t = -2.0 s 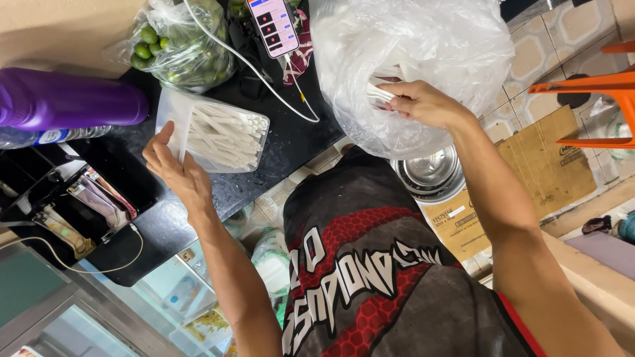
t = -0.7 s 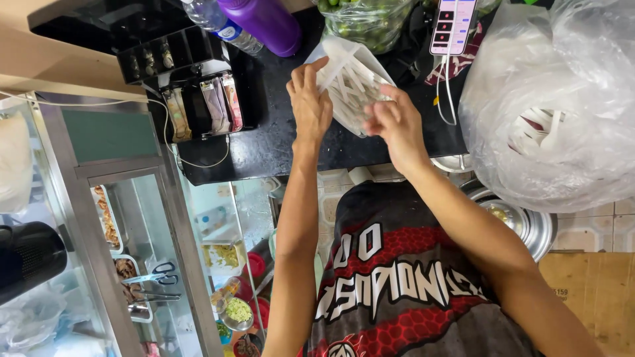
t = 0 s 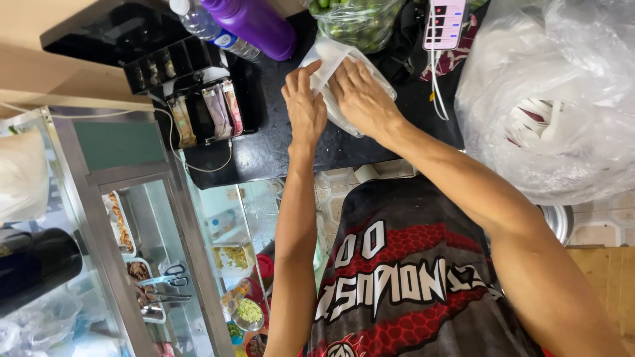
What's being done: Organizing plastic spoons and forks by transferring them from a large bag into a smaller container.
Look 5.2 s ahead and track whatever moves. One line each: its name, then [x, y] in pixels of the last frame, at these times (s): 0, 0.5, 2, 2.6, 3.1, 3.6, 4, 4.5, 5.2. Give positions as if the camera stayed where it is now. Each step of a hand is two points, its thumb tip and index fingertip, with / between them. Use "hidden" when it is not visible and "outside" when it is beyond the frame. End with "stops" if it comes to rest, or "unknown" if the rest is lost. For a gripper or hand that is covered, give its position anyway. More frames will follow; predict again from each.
clear plastic cutlery container: [349, 84] [359, 84] [363, 79] [366, 76] [350, 80] [347, 79] [347, 79] [352, 84] [360, 84]
white plastic spoon: hidden hidden [569, 110] [612, 96] [433, 99] hidden hidden hidden hidden
left hand: [313, 102]/[318, 64] [322, 97]/[335, 64] [329, 85]/[335, 56] [335, 78]/[336, 55] [318, 84]/[317, 59] [317, 89]/[315, 64] [318, 87]/[318, 62] [319, 92]/[321, 60] [331, 95]/[333, 60]
right hand: [345, 96]/[331, 71] [563, 124]/[553, 114] [564, 111]/[559, 107] [629, 93]/[633, 89] [468, 99]/[475, 98] [331, 82]/[325, 74] [341, 77]/[325, 64] [375, 128]/[370, 126] [522, 122]/[530, 108]

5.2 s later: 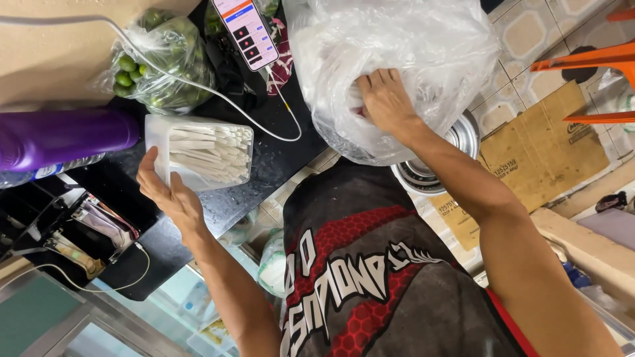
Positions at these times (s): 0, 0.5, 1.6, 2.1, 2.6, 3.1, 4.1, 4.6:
clear plastic cutlery container: [199, 153] [197, 149] [175, 159] [170, 165] [174, 161] [195, 158] [173, 170] [168, 170]
white plastic spoon: hidden [362, 82] [287, 200] hidden hidden hidden hidden hidden
left hand: [177, 181]/[157, 149] [169, 174]/[152, 149] [149, 186]/[131, 159] [140, 192]/[131, 165] [151, 193]/[140, 165] [170, 181]/[153, 154] [137, 194]/[128, 166] [137, 197]/[129, 165]
right hand: [366, 97]/[363, 85] [362, 95]/[360, 78] [301, 213]/[296, 214] [176, 174]/[192, 176] [165, 185]/[159, 183] [273, 173]/[270, 170] [204, 196]/[190, 201] [162, 161]/[144, 155]

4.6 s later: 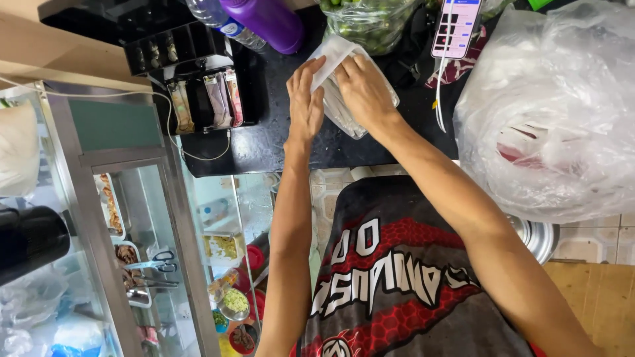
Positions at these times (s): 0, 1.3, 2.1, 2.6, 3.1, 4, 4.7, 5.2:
clear plastic cutlery container: [351, 85] [373, 84] [351, 90] [363, 86] [374, 90] [383, 85] stops
small bunch of white plastic spoons: hidden hidden hidden hidden hidden [586, 124] [606, 126] outside
left hand: [320, 89]/[323, 62] [336, 82]/[334, 59] [317, 95]/[322, 67] [326, 91]/[328, 67] [336, 94]/[342, 66] [348, 88]/[346, 62] [346, 81]/[348, 58] [341, 83]/[344, 60]
right hand: [340, 78]/[333, 63] [619, 136]/[602, 143] [336, 91]/[336, 91] [336, 92]/[331, 83] [546, 143]/[544, 135] [583, 131]/[591, 137] [605, 126]/[597, 131] outside

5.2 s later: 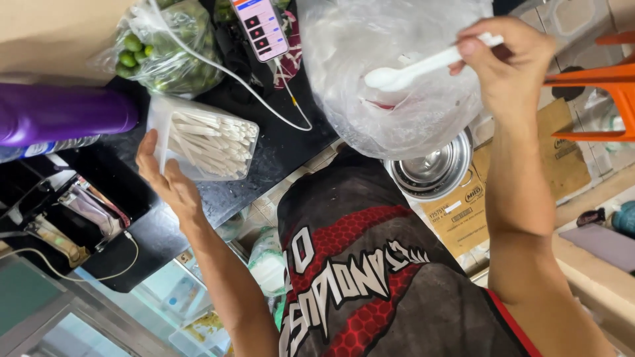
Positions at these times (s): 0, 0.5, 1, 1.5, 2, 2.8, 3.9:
clear plastic cutlery container: [203, 139] [190, 152] [187, 150] [190, 150] [191, 149] [204, 164] [215, 185]
small bunch of white plastic spoons: [429, 64] [217, 163] hidden hidden hidden hidden hidden
left hand: [162, 161]/[151, 136] [158, 179]/[145, 149] [157, 188]/[140, 157] [160, 187]/[148, 153] [163, 185]/[149, 149] [162, 188]/[155, 170] [138, 263]/[128, 249]
right hand: [453, 42]/[457, 39] [249, 165]/[246, 157] [172, 169]/[172, 174] [191, 170]/[174, 168] [196, 181]/[184, 177] [382, 79]/[384, 82] unknown

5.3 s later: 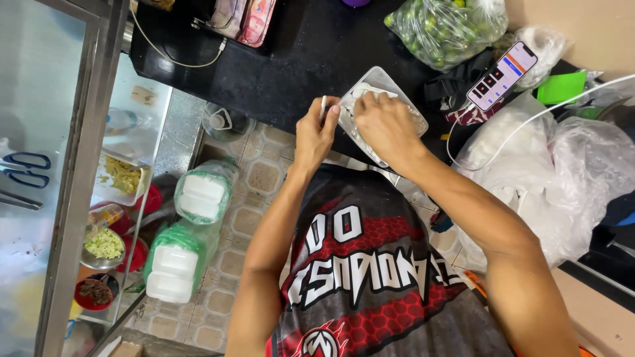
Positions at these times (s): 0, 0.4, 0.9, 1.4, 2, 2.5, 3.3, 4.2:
white plastic utensil: [323, 108] [320, 112] [312, 115] [406, 95] [386, 90] [387, 91] hidden hidden
left hand: [336, 110]/[336, 101] [331, 116]/[330, 110] [324, 112]/[324, 104] [402, 105]/[410, 105] [345, 122]/[346, 103] [346, 120]/[337, 108] [353, 111]/[360, 100] [433, 119]/[435, 91]
right hand: [364, 113]/[362, 108] [353, 130]/[347, 115] [338, 125]/[338, 120] [400, 111]/[404, 97] [400, 93]/[399, 91] [412, 95]/[418, 98] [441, 110]/[436, 103] [520, 213]/[518, 205]

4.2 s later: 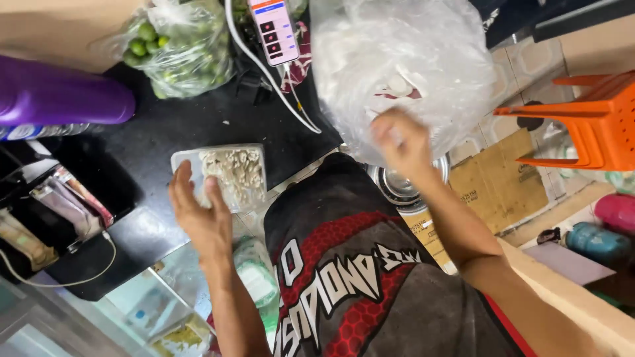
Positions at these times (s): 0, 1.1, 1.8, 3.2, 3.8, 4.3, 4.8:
clear plastic cutlery container: [219, 178] [219, 178] [219, 178] [219, 178] [213, 186] [195, 197] [169, 209]
bunch of white plastic spoons: hidden [399, 76] [267, 209] [153, 223] [156, 230] [123, 245] [108, 227]
left hand: [211, 178]/[186, 162] [243, 186]/[250, 173] [240, 214]/[285, 190] [175, 225]/[169, 220] [168, 225]/[171, 215] [137, 245]/[144, 228] [121, 237]/[161, 238]
right hand: [371, 136]/[363, 132] [402, 87]/[399, 82] [312, 170]/[295, 159] [190, 191]/[179, 194] [192, 205]/[195, 209] [168, 223]/[167, 224] [119, 206]/[140, 207]

